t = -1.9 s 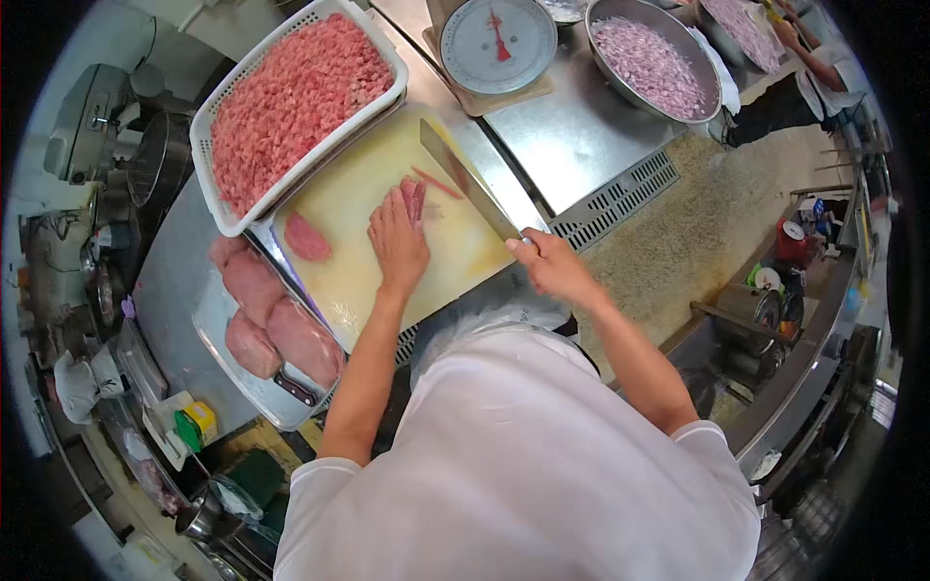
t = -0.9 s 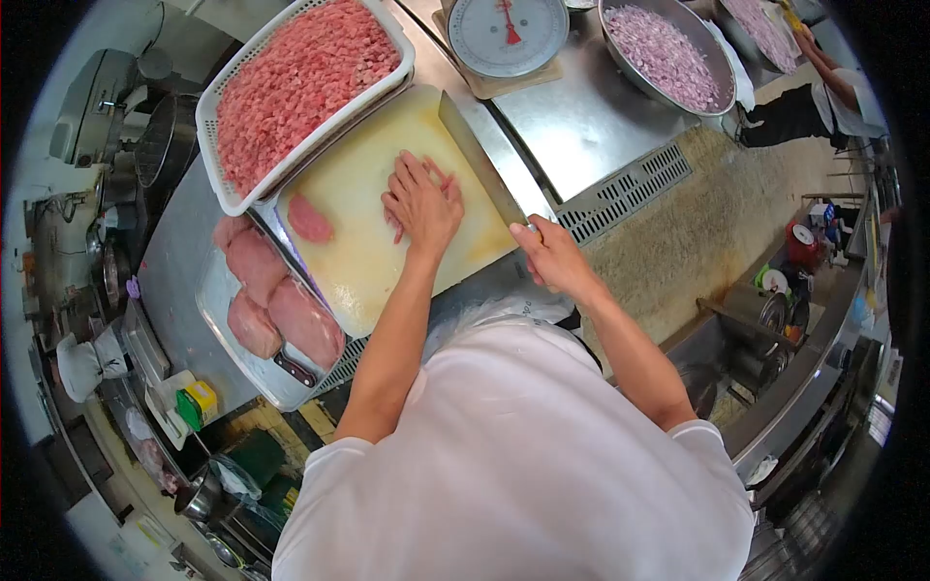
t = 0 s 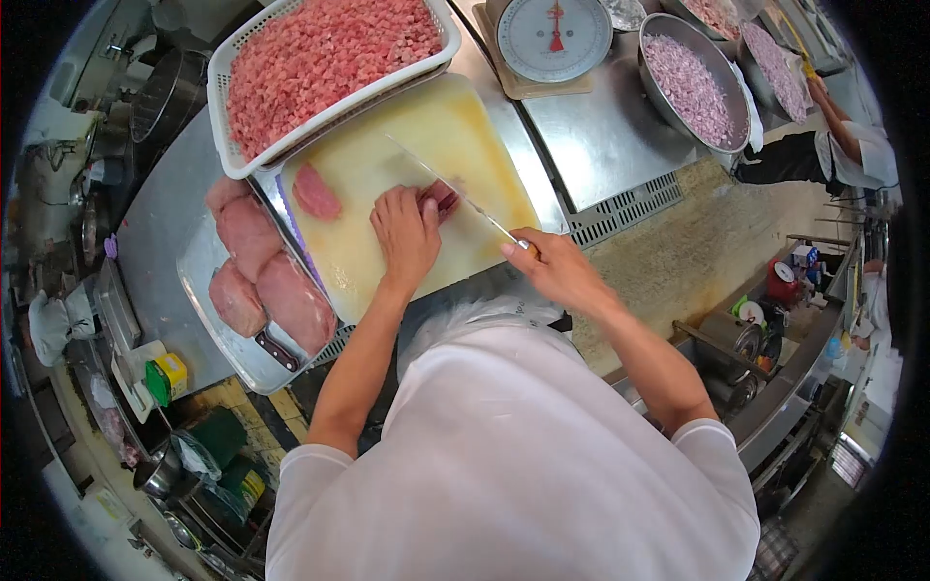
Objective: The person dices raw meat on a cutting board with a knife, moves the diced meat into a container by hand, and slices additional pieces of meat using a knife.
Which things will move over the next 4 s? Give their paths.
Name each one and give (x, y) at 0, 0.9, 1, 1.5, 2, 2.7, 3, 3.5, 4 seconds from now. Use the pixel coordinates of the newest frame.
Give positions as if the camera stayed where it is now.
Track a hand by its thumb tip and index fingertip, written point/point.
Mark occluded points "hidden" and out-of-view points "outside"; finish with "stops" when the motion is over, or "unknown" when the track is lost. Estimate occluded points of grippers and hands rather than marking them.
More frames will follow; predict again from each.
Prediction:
steel cleaver with wooden handle: (455, 192) (409, 163) (411, 170) (408, 179) (399, 174) (403, 188) (399, 177) (398, 192) (395, 201)
left hand: (432, 212)/(421, 188) (433, 202)/(427, 190) (430, 203)/(423, 193) (422, 205)/(418, 191) (418, 208)/(412, 197) (412, 209)/(409, 200) (411, 208)/(408, 201) (400, 211)/(398, 205) (397, 214)/(395, 205)
right hand: (505, 247)/(514, 240) (455, 209)/(473, 210) (462, 220)/(477, 217) (453, 234)/(469, 234) (437, 226)/(456, 228) (448, 247)/(470, 255) (435, 229)/(457, 237) (440, 255)/(464, 264) (431, 255)/(452, 255)

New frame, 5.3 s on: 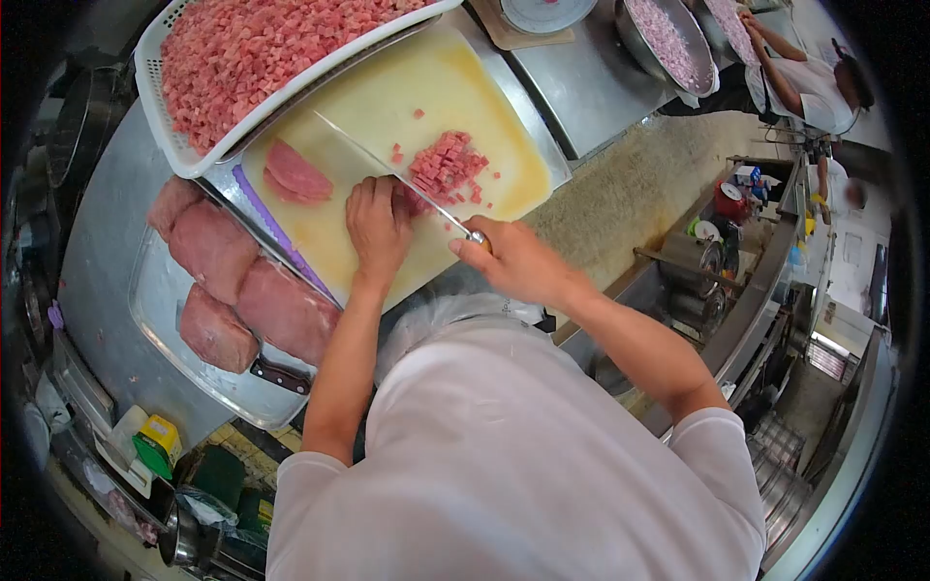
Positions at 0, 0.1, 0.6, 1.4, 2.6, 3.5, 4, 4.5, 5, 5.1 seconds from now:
steel cleaver with wooden handle: (394, 174) (386, 167) (376, 167) (376, 168) (373, 183) (393, 217) (531, 194) (530, 179) (469, 169) (484, 171)
portion of raw pink meat: (443, 170) (442, 170) (441, 171) (439, 173) (440, 177) (478, 174) (450, 166) (436, 165) (437, 155) (447, 153)
left hand: (395, 194)/(394, 185) (398, 196)/(395, 187) (391, 200)/(389, 188) (387, 207)/(387, 195) (390, 234)/(395, 220) (482, 201)/(474, 155) (436, 167)/(413, 129) (476, 199)/(471, 146) (472, 159)/(453, 129) (482, 157)/(463, 124)
right hand: (453, 244)/(465, 241) (441, 234)/(452, 228) (428, 239)/(441, 231) (417, 237)/(436, 240) (418, 256)/(425, 254) (485, 288)/(491, 273) (561, 291)/(571, 264) (556, 241)/(545, 239) (495, 245)/(488, 240) (512, 250)/(503, 244)

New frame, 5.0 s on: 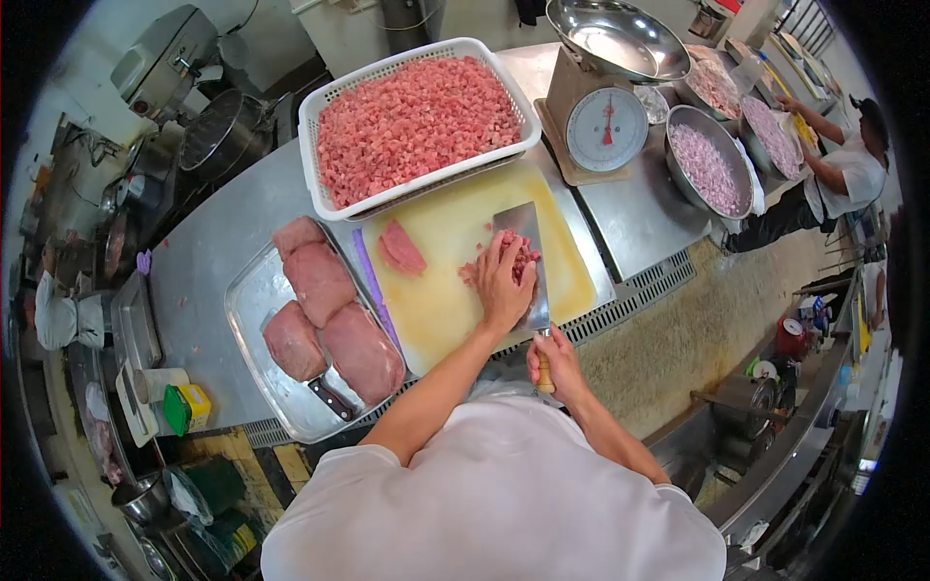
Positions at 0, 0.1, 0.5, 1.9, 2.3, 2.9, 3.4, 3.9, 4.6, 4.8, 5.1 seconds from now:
steel cleaver with wooden handle: (526, 273) (534, 273) (532, 199) (503, 259) (557, 276) (557, 257) (552, 246) (542, 237) (510, 267) stops
portion of raw pink meat: (506, 260) (512, 258) (477, 120) hidden hidden hidden hidden hidden hidden hidden hidden
slab of raw pink meat: (401, 248) (401, 248) (401, 248) (401, 248) (402, 251) (428, 233) (449, 235) (500, 244) (491, 269) stops
left hand: (530, 266)/(520, 241) (536, 264)/(526, 237) (493, 119)/(487, 98) (389, 109)/(384, 95) (392, 243)/(354, 240) (435, 239)/(398, 225) (453, 249)/(437, 237) (485, 259)/(493, 232) (489, 275)/(486, 270) stops
right hand: (535, 335)/(532, 331) (545, 336)/(540, 332) (555, 274)/(545, 265) (528, 344)/(527, 334) (570, 344)/(571, 340) (568, 324)/(568, 321) (573, 309)/(576, 309) (568, 298)/(573, 299) (553, 313)/(553, 296) (569, 315)/(568, 306) (563, 312)/(567, 305)

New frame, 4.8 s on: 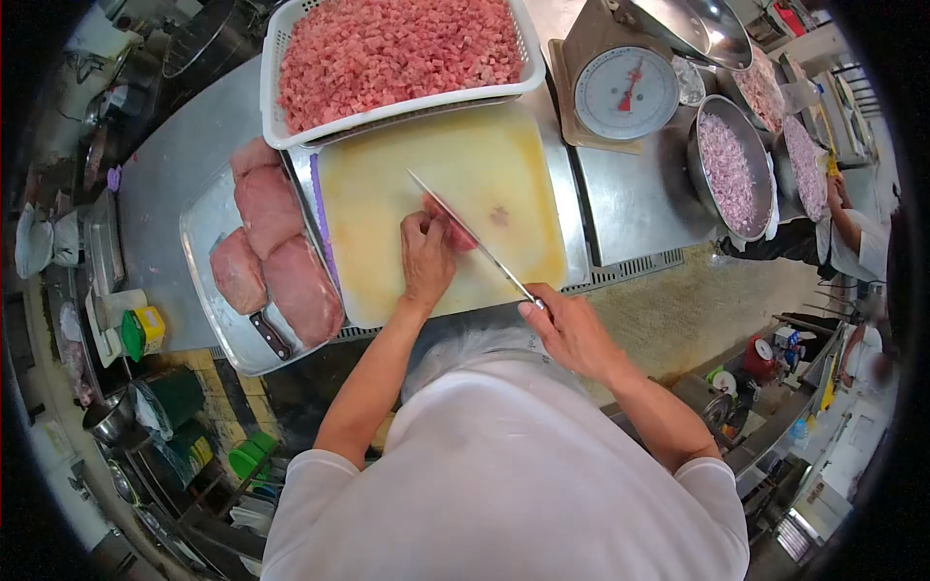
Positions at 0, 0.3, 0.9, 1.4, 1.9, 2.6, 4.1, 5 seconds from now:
steel cleaver with wooden handle: (472, 237) (469, 237) (433, 197) (414, 199) (413, 206) (536, 200) (461, 188) (466, 196)
slab of raw pink meat: (448, 225) (448, 223) (450, 222) (454, 213) (456, 214) (486, 198) (474, 216) (477, 213)
left hand: (442, 234)/(443, 218) (445, 236)/(447, 221) (439, 240)/(439, 226) (436, 237)/(439, 226) (434, 243)/(435, 241) (500, 203)/(464, 167) (461, 218)/(457, 209) (457, 211)/(453, 206)
right hand: (524, 307)/(527, 291) (518, 299)/(527, 289) (480, 255)/(491, 250) (462, 257)/(476, 248) (461, 263)/(473, 254) (555, 269)/(552, 271) (501, 252)/(510, 252) (496, 256)/(502, 262)

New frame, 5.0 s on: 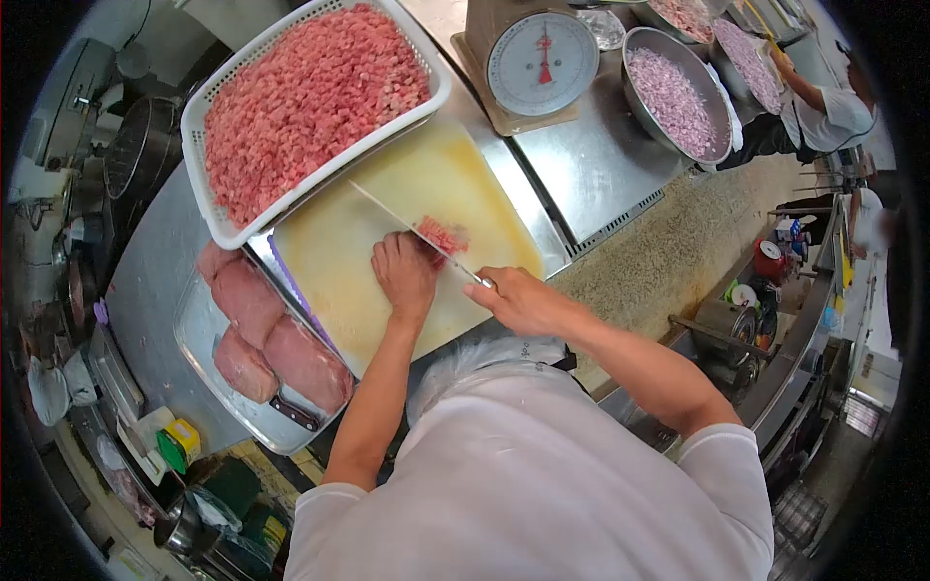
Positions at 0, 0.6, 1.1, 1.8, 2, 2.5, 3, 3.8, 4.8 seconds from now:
steel cleaver with wooden handle: (417, 232) (400, 232) (401, 247) (386, 254) (380, 253) (367, 253) (361, 265) (359, 261) (351, 260)
slab of raw pink meat: (434, 243) (433, 247) (428, 253) (425, 258) (425, 254) (425, 256) (421, 260) stops
left hand: (416, 246)/(411, 242) (411, 251)/(406, 242) (401, 262)/(398, 252) (391, 267)/(390, 260) (389, 269)/(391, 263) (385, 281)/(384, 273) (384, 285)/(382, 277) (390, 300)/(387, 292) (382, 300)/(381, 293)
right hand: (465, 281)/(476, 280) (450, 290)/(464, 278) (445, 307)/(462, 308) (430, 310)/(455, 316) (421, 311)/(440, 304) (410, 307)/(428, 298) (412, 317)/(432, 309) (410, 318)/(421, 298) (401, 312)/(419, 321)

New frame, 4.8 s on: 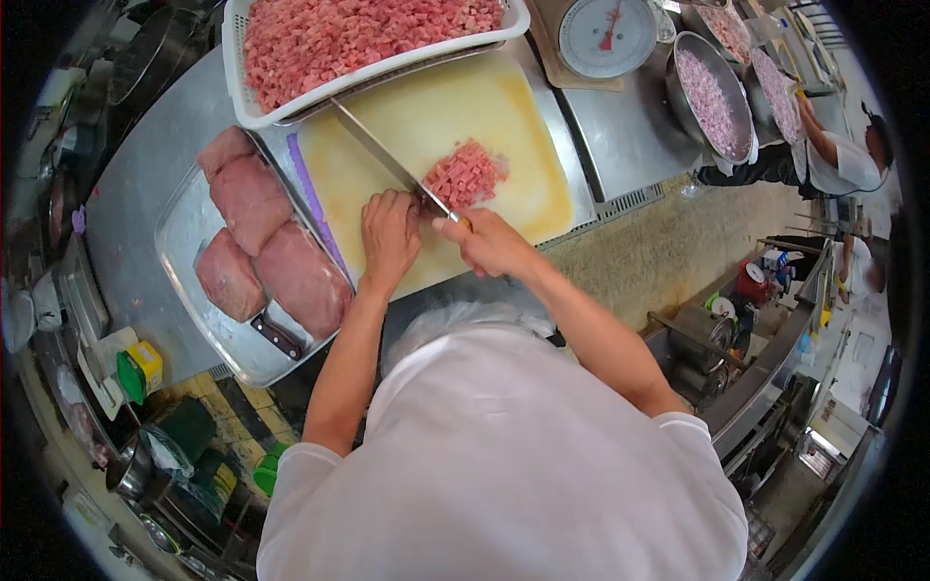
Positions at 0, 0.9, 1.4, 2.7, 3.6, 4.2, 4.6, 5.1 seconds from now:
steel cleaver with wooden handle: (392, 160) (390, 176) (388, 174) (535, 193) (495, 150) (562, 202) (559, 166) (563, 185)
slab of raw pink meat: (462, 179) (462, 180) (462, 180) (467, 180) (487, 117) outside hidden hidden
left hand: (411, 213)/(411, 205) (402, 221)/(405, 212) (392, 221)/(390, 212) (480, 222)/(472, 158) (506, 137)/(479, 87) outside (480, 10)/outside (460, 53)/(457, 47)
right hand: (439, 222)/(450, 239) (438, 238)/(446, 245) (433, 242)/(448, 262) (550, 260)/(538, 262) (513, 240)/(495, 255) (579, 282)/(567, 269) (573, 234)/(560, 232) (582, 250)/(569, 260)

